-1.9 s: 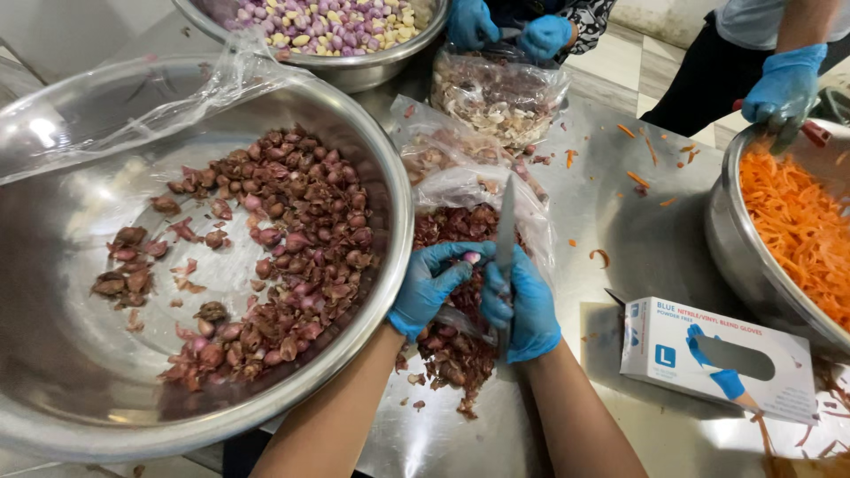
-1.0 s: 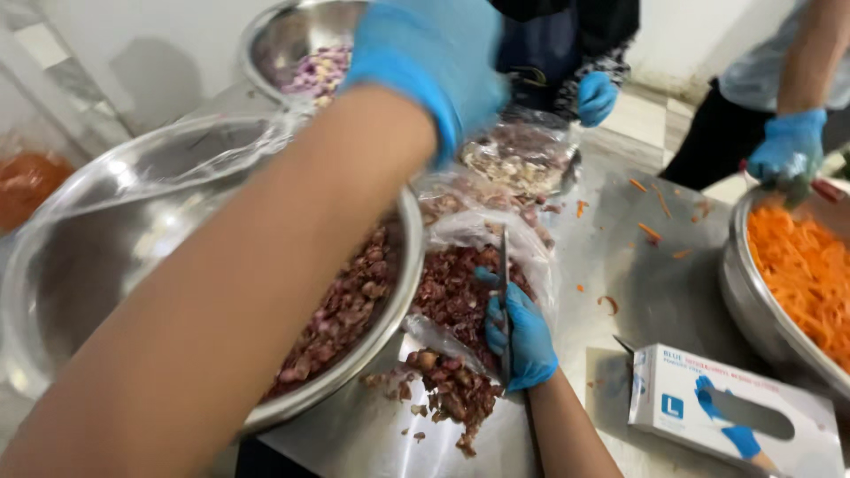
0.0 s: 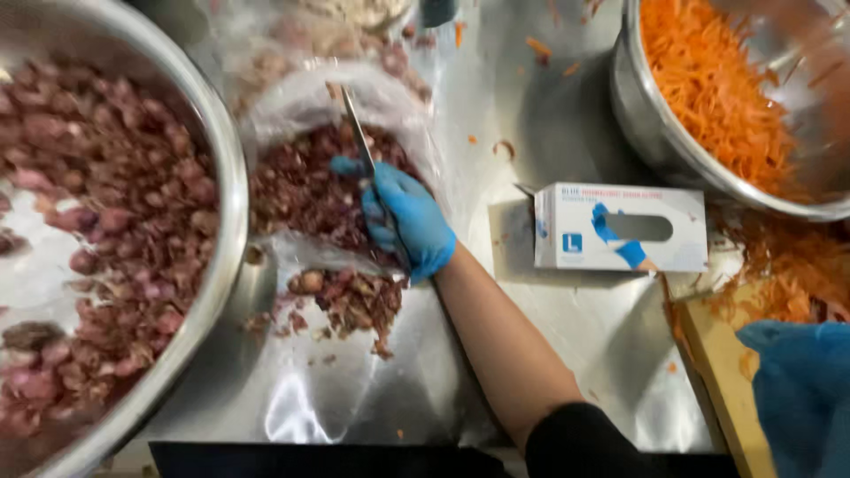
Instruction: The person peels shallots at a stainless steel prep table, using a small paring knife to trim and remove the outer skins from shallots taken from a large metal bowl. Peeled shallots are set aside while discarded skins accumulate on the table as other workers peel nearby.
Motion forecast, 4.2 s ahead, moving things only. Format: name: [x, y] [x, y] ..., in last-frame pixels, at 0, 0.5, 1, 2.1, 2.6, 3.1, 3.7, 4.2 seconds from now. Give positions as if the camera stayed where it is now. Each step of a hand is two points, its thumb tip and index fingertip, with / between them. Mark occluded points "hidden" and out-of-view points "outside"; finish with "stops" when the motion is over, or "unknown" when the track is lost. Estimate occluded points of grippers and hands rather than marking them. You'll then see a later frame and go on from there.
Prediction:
paring knife: [373, 179] [381, 176] [388, 173] [336, 169] [322, 185] [338, 170] [344, 163] [313, 169]
small purple shallot: hidden [365, 250] [333, 174] [335, 178] [331, 178] [330, 182] [327, 171] [325, 173]
left hand: [334, 248]/[340, 229] [343, 233]/[340, 218] [334, 180]/[325, 163] [338, 189]/[331, 169] [330, 188]/[330, 180] [329, 186]/[318, 168] [326, 185]/[319, 161] [320, 182]/[318, 171]
right hand: [365, 186]/[331, 184] [360, 193]/[336, 174] [394, 163]/[357, 151] [350, 202]/[343, 164] [334, 206]/[328, 169] [350, 184]/[336, 185] [358, 176]/[343, 181] [337, 204]/[324, 164]

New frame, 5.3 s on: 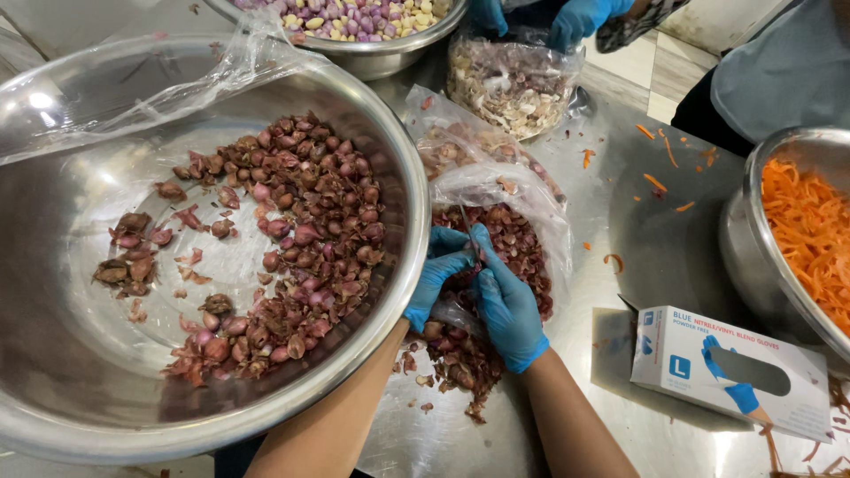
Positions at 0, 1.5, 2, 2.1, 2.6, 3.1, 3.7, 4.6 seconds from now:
paring knife: [474, 247] [478, 250] [481, 248] [491, 246] [485, 258] [490, 254] [511, 251] [482, 256]
left hand: [471, 255]/[469, 245] [473, 248]/[467, 237] [471, 252]/[468, 240] [470, 250]/[467, 237] [473, 251]/[471, 242] [478, 264]/[478, 250] [473, 255]/[473, 234] [478, 252]/[469, 222]
right hand: [481, 276]/[478, 241] [489, 275]/[493, 229] [490, 268]/[486, 230] [496, 266]/[490, 229] [491, 279]/[485, 242] [497, 273]/[488, 257] [515, 266]/[499, 239] [490, 281]/[483, 239]

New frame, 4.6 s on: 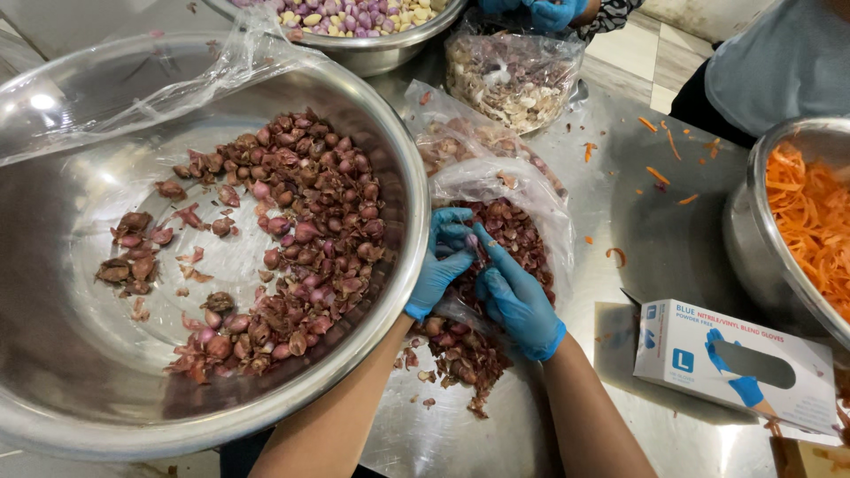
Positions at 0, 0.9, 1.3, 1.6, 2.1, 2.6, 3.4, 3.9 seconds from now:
paring knife: [479, 250] [485, 245] [490, 243] [480, 245] [474, 247] [484, 246] [500, 233] [496, 237]
left hand: [476, 246]/[467, 216] [467, 239]/[471, 227] [466, 239]/[467, 229] [465, 240]/[459, 229] [466, 251]/[464, 236] [466, 243]/[468, 225] [563, 359]/[568, 339] unknown
right hand: [488, 275]/[482, 233] [494, 262]/[477, 238] [501, 260]/[485, 236] [488, 270]/[486, 228] [482, 270]/[480, 232] [496, 267]/[487, 232] [505, 245]/[487, 226] [503, 247]/[478, 231]

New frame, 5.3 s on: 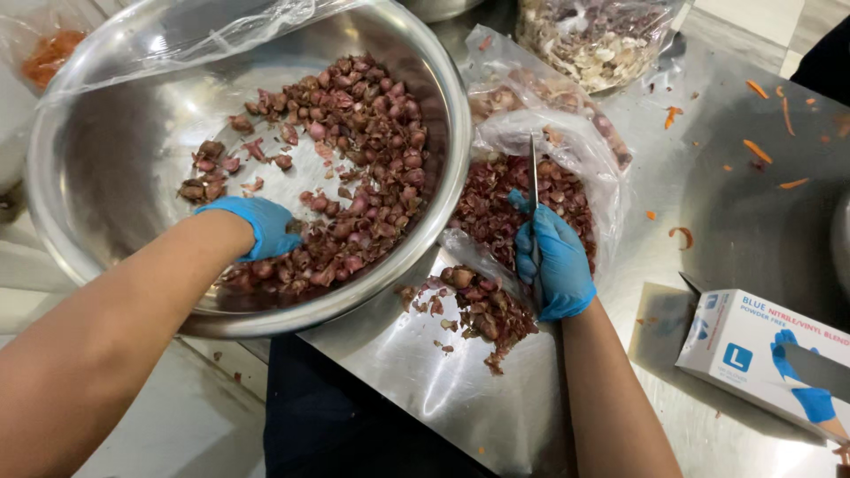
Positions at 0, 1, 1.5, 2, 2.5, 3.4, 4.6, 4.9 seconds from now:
paring knife: [535, 199] [537, 204] [537, 207] [553, 209] [579, 211] [570, 200] [566, 201] [548, 206]
reddish-brown shallot: [460, 278] hidden hidden [484, 244] [519, 208] [539, 214] [526, 214] [524, 196]
left hand: [302, 244]/[281, 225] [465, 301]/[475, 269] [463, 270]/[462, 259] [487, 255]/[497, 234] [521, 216]/[527, 195] [516, 212]/[529, 189] [521, 212]/[526, 219] [517, 205]/[521, 196]
right hand: [540, 211]/[515, 198] [541, 216]/[516, 202] [540, 219]/[515, 205] [556, 217]/[533, 197] [555, 231]/[568, 197] [547, 225]/[546, 206] [547, 223]/[544, 215] [551, 230]/[550, 195]

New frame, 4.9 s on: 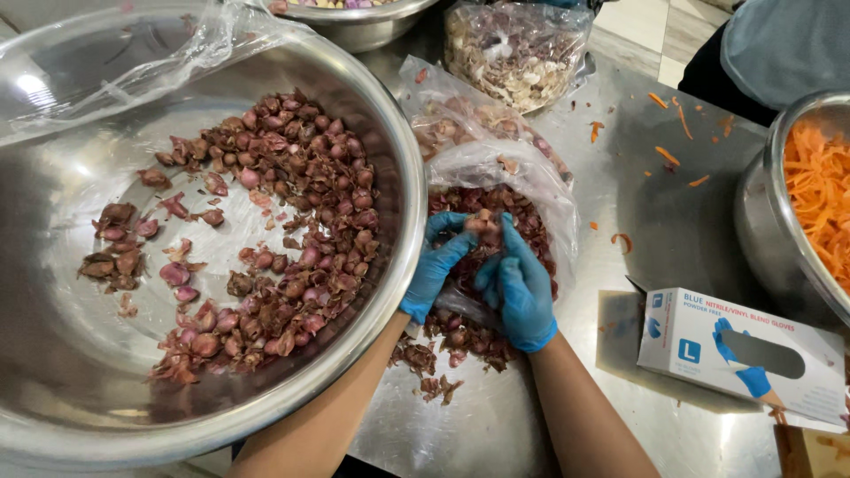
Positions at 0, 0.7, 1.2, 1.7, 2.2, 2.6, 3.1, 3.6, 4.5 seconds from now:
paring knife: [502, 232] [479, 236] [487, 236] [496, 225] [509, 225] [481, 230] [472, 228] [474, 231] [494, 227]
reddish-brown shallot: [478, 224] [468, 232] [475, 251] [477, 245] [477, 235] [472, 228] [469, 232] [474, 237] [480, 232]
left hand: [473, 234]/[474, 224] [476, 241]/[483, 233] [485, 255]/[484, 243] [487, 264]/[469, 242] [472, 240]/[479, 228] [472, 233]/[476, 223] [473, 236]/[479, 236] [476, 240]/[485, 239] [474, 247]/[479, 229]
right hand: [509, 255]/[502, 220] [484, 266]/[486, 226] [498, 257]/[489, 246] [507, 242]/[495, 247] [517, 240]/[502, 239] [485, 257]/[487, 213] [484, 264]/[484, 222] [485, 262]/[490, 223] [504, 249]/[486, 240]

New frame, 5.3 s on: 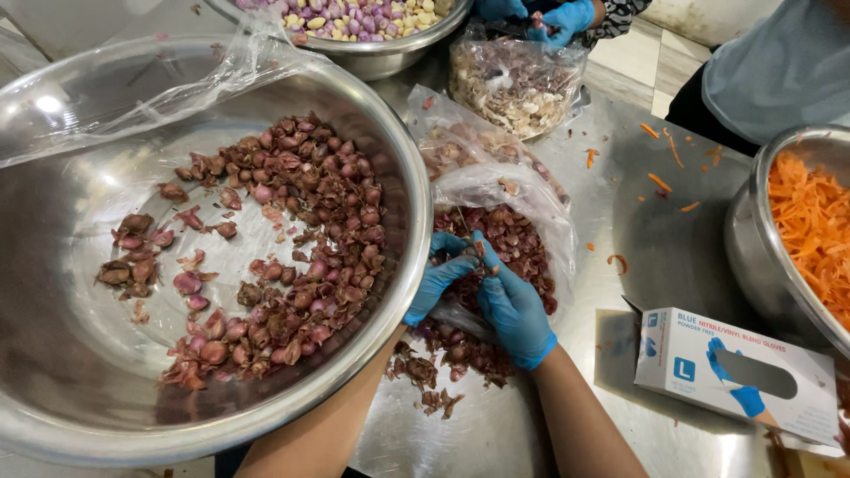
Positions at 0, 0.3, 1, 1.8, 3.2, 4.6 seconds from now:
paring knife: [477, 250] [488, 251] [494, 250] [500, 248] [483, 250] [479, 254]
left hand: [472, 263]/[468, 250] [473, 261]/[472, 246] [470, 257]/[464, 237] [473, 255]/[472, 235] [466, 249]/[472, 241] [484, 263]/[494, 251]
right hand: [487, 279]/[483, 241] [505, 274]/[485, 260] [498, 276]/[502, 229] [505, 270]/[493, 238] [493, 268]/[478, 272] [491, 283]/[495, 247]

